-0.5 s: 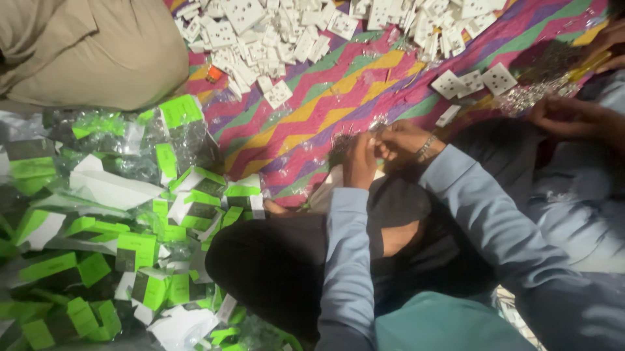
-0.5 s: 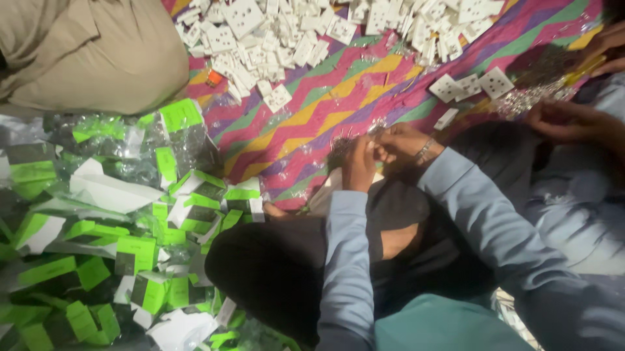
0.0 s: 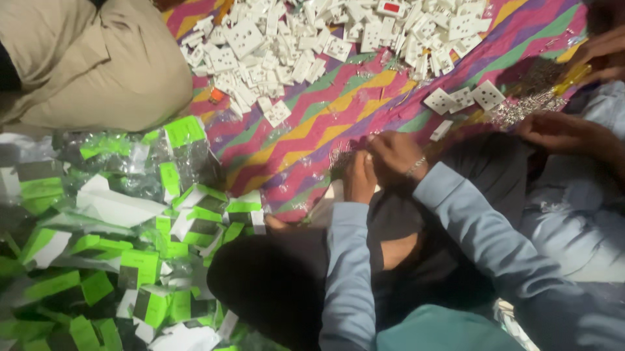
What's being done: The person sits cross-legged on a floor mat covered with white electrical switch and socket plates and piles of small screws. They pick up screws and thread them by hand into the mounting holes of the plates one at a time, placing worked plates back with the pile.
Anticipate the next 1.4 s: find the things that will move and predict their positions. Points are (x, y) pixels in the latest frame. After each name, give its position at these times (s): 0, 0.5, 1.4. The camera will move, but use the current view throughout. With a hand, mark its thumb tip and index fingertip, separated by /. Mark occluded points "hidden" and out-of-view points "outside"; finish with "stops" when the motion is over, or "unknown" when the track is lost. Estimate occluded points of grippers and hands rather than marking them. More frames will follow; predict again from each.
left hand: (368, 157)/(367, 154) (357, 153)/(356, 151) (344, 157)/(347, 158)
right hand: (370, 143)/(373, 151) (363, 156)/(356, 146) (346, 152)/(346, 158)

